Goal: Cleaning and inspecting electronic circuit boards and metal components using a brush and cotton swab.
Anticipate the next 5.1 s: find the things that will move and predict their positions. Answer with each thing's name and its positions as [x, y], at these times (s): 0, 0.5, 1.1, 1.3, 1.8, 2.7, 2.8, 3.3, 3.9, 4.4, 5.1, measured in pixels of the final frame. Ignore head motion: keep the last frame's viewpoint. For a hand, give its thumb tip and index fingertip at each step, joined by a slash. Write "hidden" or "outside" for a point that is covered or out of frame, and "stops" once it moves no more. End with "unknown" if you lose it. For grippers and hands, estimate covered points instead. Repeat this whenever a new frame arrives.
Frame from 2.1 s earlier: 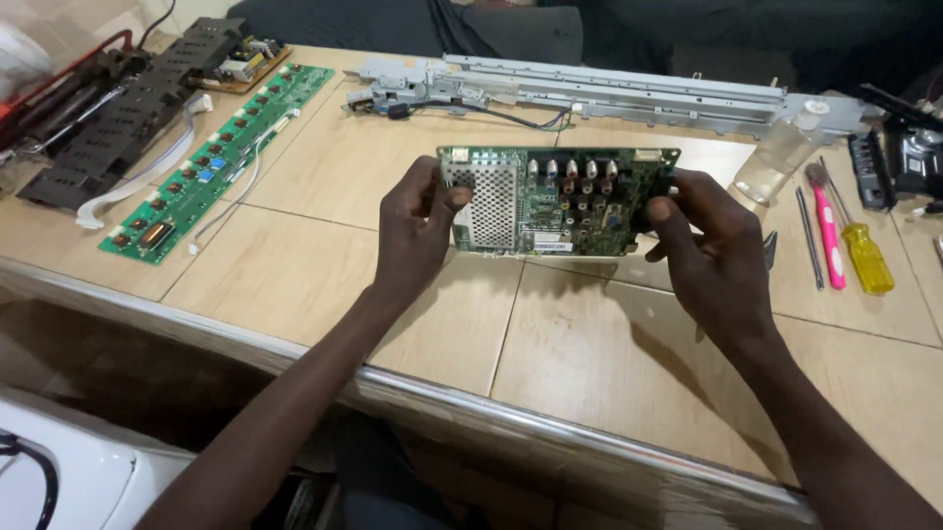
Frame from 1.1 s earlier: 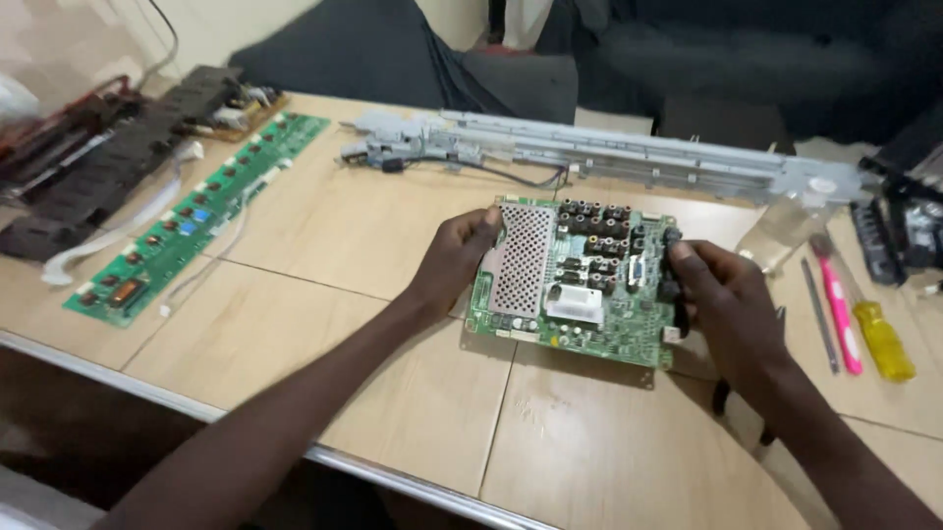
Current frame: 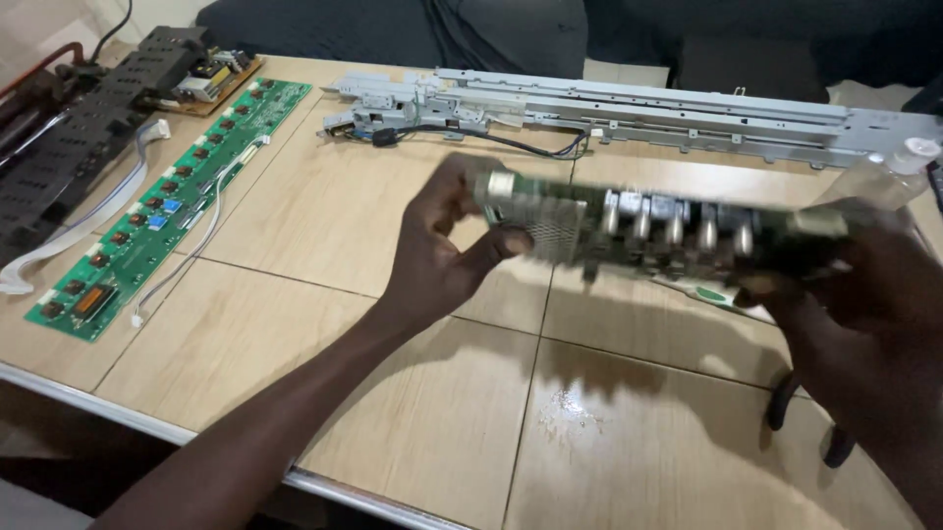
square green circuit board with ports: [656, 236] [593, 269] [585, 257] [585, 256] [561, 246] [494, 218] [495, 223] [513, 242] [569, 255] stops
pink toothbrush: [921, 284] [921, 284] [921, 284] [921, 284] [921, 284] [921, 284] [921, 284] [921, 284] [922, 280] outside outside
green and white toothbrush: [707, 296] hidden hidden hidden hidden [793, 234] [846, 240] outside outside outside outside
left hand: [521, 230]/[511, 180] [392, 143]/[498, 147] [371, 129]/[488, 120] [373, 126]/[490, 118] [464, 180]/[487, 134] [426, 163]/[431, 122] [430, 165]/[437, 124] [454, 188]/[469, 137] [521, 192]/[537, 150] [513, 202]/[529, 169] [511, 202]/[530, 168]
right hand: [738, 276]/[768, 252] [684, 299]/[670, 298] [703, 279]/[677, 283] [688, 286]/[675, 282] [656, 294]/[654, 280] [800, 258]/[784, 205] [847, 259]/[823, 196] outside [929, 258]/outside outside outside

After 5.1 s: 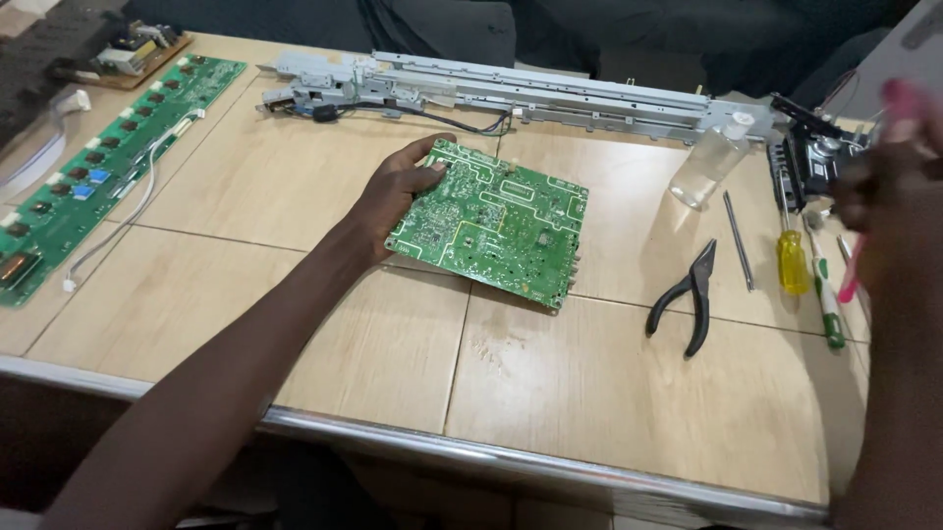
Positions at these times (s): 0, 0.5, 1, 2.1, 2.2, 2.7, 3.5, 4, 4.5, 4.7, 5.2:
square green circuit board with ports: [492, 222] [490, 223] [488, 219] [522, 201] [520, 200] [520, 196] [528, 214] [528, 216] [529, 223] stops
pink toothbrush: [875, 199] [825, 182] [813, 171] [600, 214] [528, 245] [540, 240] [513, 194] [546, 187] [519, 175] [516, 169] [565, 201]
left hand: [443, 170]/[458, 142] [444, 169]/[459, 139] [440, 164]/[455, 132] [455, 158]/[452, 145] [455, 159]/[459, 146] [456, 161]/[462, 145] [405, 135]/[457, 146] [424, 127]/[454, 130] [492, 198]/[493, 128] [491, 200]/[503, 131] [483, 201]/[494, 142]
right hand: [886, 122]/[876, 98] [820, 141]/[817, 167] [837, 146]/[787, 166] [601, 224]/[605, 220] [538, 256]/[540, 254] [551, 244]/[544, 228] [526, 211]/[502, 197] [542, 207]/[539, 196] [536, 180]/[530, 173] [538, 179]/[526, 166] [583, 214]/[569, 196]

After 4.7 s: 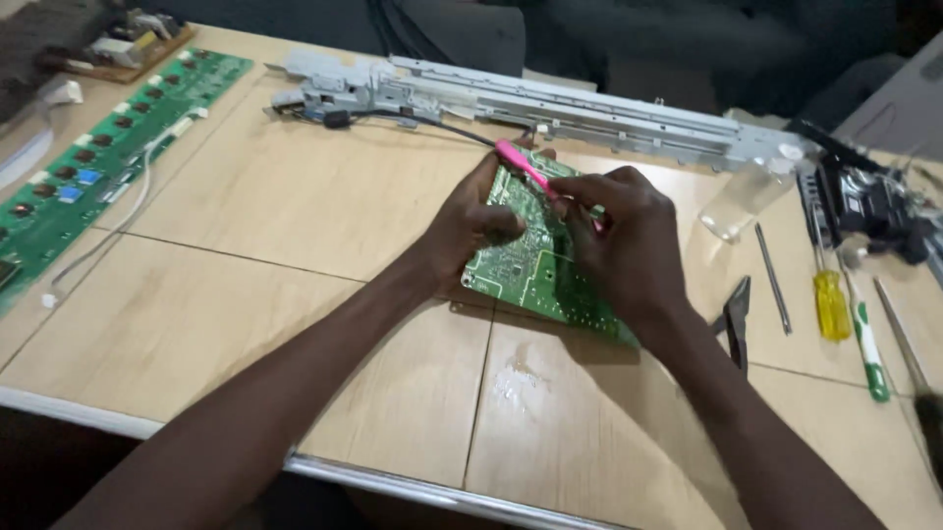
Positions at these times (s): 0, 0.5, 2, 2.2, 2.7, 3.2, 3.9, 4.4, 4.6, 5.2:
pink toothbrush: [554, 194] [604, 230] [662, 305] [658, 295] [583, 338] [657, 361] [548, 346] [642, 330] [508, 346] [535, 322]
left hand: [520, 224]/[534, 147] [509, 222]/[521, 157] [507, 225]/[489, 192] [509, 222]/[485, 199] [508, 223]/[482, 169] [506, 222]/[508, 180] [507, 219]/[485, 164] [500, 220]/[484, 165] [501, 221]/[482, 169] [467, 161]/[482, 156]
right hand: [572, 203]/[560, 188] [619, 241]/[603, 221] [684, 303]/[666, 290] [679, 304]/[656, 305] [589, 373]/[575, 343] [672, 394]/[671, 367] [564, 359]/[548, 332] [652, 347]/[645, 324] [515, 365]/[503, 332] [542, 335]/[534, 314]

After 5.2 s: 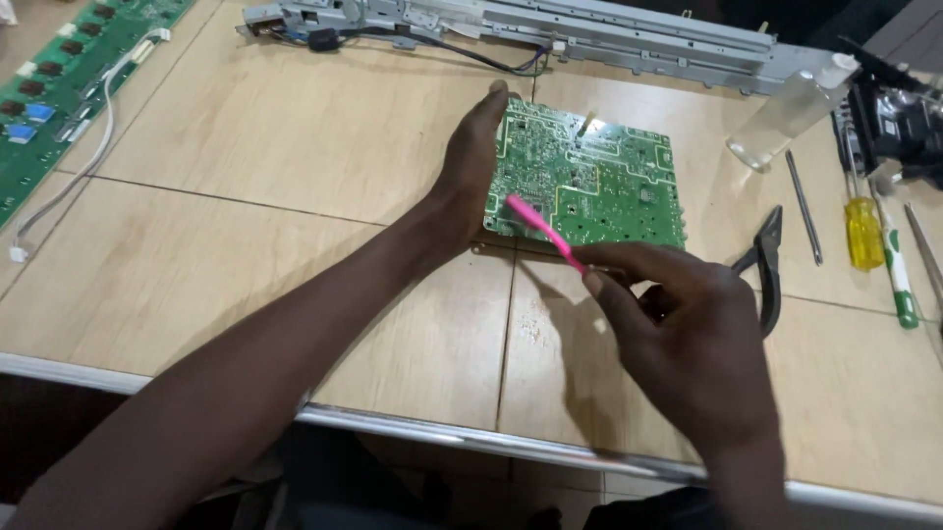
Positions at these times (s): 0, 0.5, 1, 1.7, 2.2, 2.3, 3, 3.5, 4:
pink toothbrush: [578, 265] [527, 261] [531, 236] [537, 208] [558, 215] [560, 290] [614, 287] [602, 212] [590, 173]
left hand: [495, 88]/[504, 87] [467, 80]/[486, 75] [466, 77]/[487, 75] [462, 70]/[481, 81] [463, 69]/[483, 72] [464, 71]/[481, 75] [547, 156]/[529, 103] stops
right hand: [586, 279]/[575, 257] [544, 292]/[544, 286] [534, 249]/[532, 246] [530, 216]/[530, 212] [550, 220]/[560, 230] [566, 327]/[557, 302] [610, 314]/[621, 320] [598, 242]/[605, 231] [584, 178]/[592, 184]

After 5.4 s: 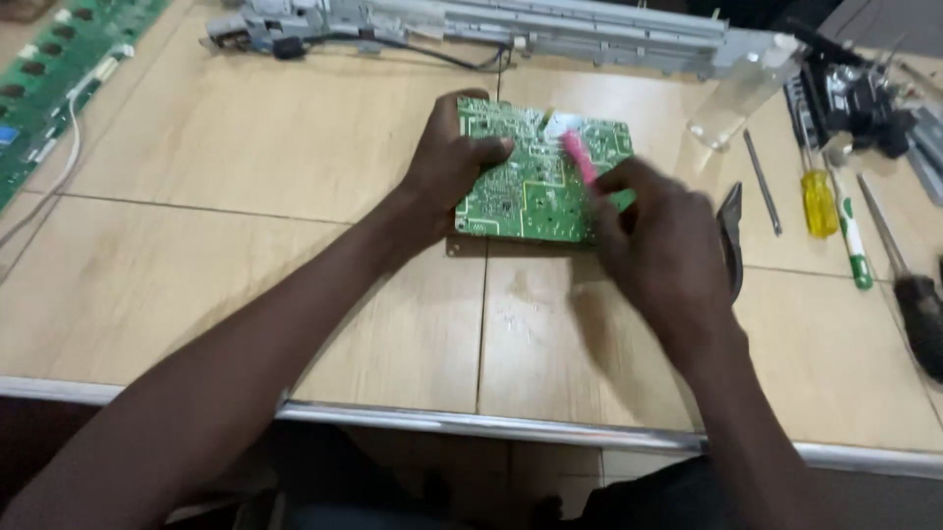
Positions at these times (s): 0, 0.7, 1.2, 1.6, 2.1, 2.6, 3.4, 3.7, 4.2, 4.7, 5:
square green circuit board with ports: [545, 174] [547, 179] [544, 181] [546, 178] [651, 189] [552, 294] [538, 276] [542, 270] [550, 269] [558, 284] [559, 288]
pink toothbrush: [597, 191] [619, 189] [660, 282] [528, 353] [796, 304] [799, 306] [779, 304] [779, 303] [770, 318] [597, 361] [612, 368]
left hand: [506, 146]/[490, 101] [506, 150]/[490, 105] [503, 149]/[485, 108] [504, 145]/[487, 98] [607, 188]/[595, 84] [422, 329]/[532, 290] [396, 275]/[464, 224] [396, 255]/[458, 211] [572, 133]/[563, 140] [589, 184]/[580, 186] [582, 187]/[571, 195]
right hand: [591, 197]/[595, 195] [627, 207]/[619, 201] [666, 309]/[667, 299] [544, 385]/[526, 365] [800, 320]/[794, 305] [801, 330]/[807, 313] [780, 323]/[796, 310] [783, 326]/[784, 305] [782, 332]/[774, 303] [615, 364]/[627, 373] [639, 386]/[634, 352]

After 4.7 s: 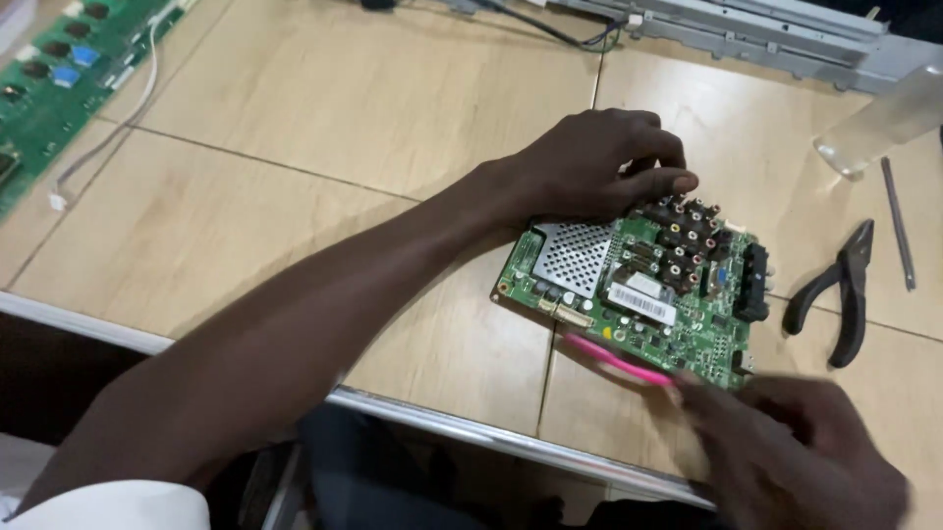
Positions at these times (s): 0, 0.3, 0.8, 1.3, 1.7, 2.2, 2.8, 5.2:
square green circuit board with ports: [634, 291] [634, 297] [633, 296] [636, 304] [633, 305] [637, 308] stops
pink toothbrush: [666, 384] [686, 397] [706, 422] [590, 395] [579, 407] [562, 388] [611, 395] hidden
left hand: [692, 185]/[674, 186] [684, 188]/[662, 194] [684, 197]/[664, 196] [677, 198]/[658, 196] [673, 197]/[652, 195] [676, 202]/[650, 202] [674, 202]/[650, 202] [692, 202]/[652, 204]
right hand: [686, 392]/[702, 406] [716, 423]/[717, 385] [731, 444]/[709, 405] [584, 385]/[587, 369] [596, 474]/[582, 386] [564, 415]/[557, 367] [631, 433]/[615, 394] unknown

